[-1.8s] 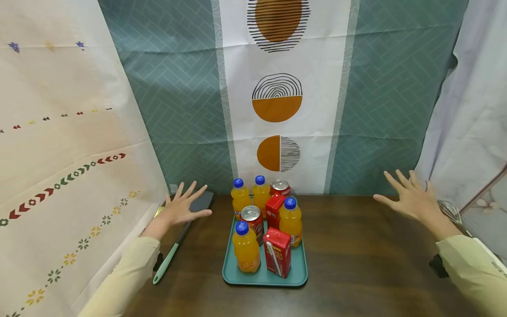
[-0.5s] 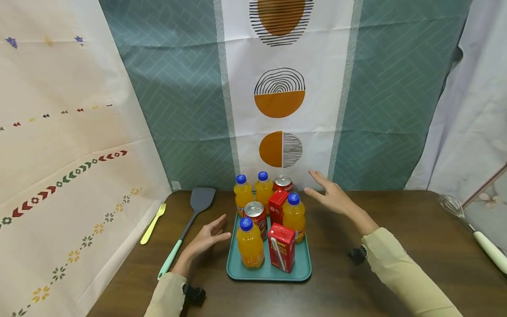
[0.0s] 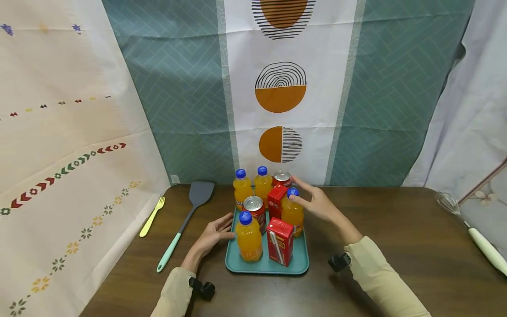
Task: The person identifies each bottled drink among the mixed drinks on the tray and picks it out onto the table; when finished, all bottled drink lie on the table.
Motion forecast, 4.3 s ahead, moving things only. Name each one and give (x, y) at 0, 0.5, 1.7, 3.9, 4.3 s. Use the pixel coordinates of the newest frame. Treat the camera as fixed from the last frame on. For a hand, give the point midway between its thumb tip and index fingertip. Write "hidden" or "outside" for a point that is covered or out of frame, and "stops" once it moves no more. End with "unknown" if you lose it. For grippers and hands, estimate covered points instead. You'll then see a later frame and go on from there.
orange soda bottle with blue cap: (292, 213) (293, 213) (297, 207) (390, 184) (391, 184)
right hand: (289, 187) (286, 194) (292, 186) (393, 160) (396, 162)

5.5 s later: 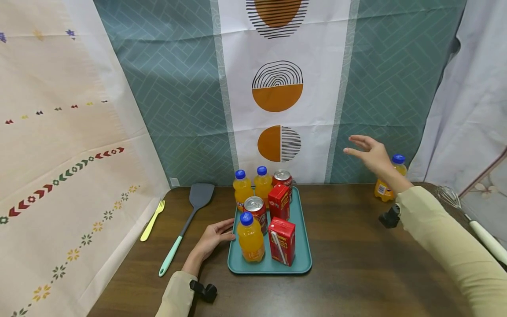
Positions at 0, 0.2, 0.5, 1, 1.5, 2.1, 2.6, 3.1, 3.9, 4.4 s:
orange soda bottle with blue cap: (251, 239) (251, 239) (251, 239) (251, 239) (251, 239) (251, 239) (252, 239) (250, 227) (308, 166) (351, 168)
right hand: (346, 142) (325, 149) (297, 165) (257, 192) (238, 215) (238, 221) (239, 220) (238, 204) (304, 138) (346, 142)

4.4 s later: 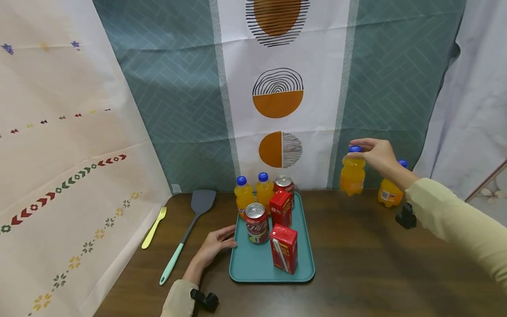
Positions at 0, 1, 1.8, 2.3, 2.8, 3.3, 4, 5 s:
orange soda bottle with blue cap: (353, 173) (359, 182) (348, 183) stops
orange soda bottle with blue cap: (265, 192) (265, 192) (265, 192) (265, 192) (265, 192) (265, 192) (263, 192) (262, 171)
right hand: (347, 147) (356, 161) (358, 145) (316, 147) (271, 172) (260, 177) (258, 177) (259, 151)

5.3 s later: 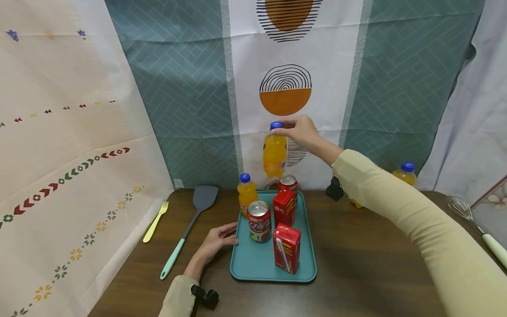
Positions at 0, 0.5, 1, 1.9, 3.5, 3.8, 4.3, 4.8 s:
orange soda bottle with blue cap: (275, 151) (316, 143) (366, 174) (418, 210) stops
right hand: (273, 127) (314, 114) (373, 143) (429, 185) (425, 165) (369, 157) (280, 165) (251, 172)

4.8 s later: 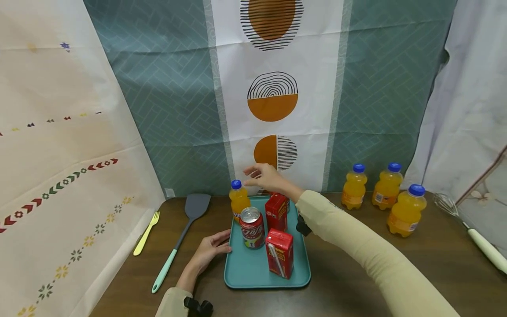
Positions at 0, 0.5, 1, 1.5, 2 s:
right hand: (242, 177) (232, 183) (232, 187) (232, 189) (230, 180)

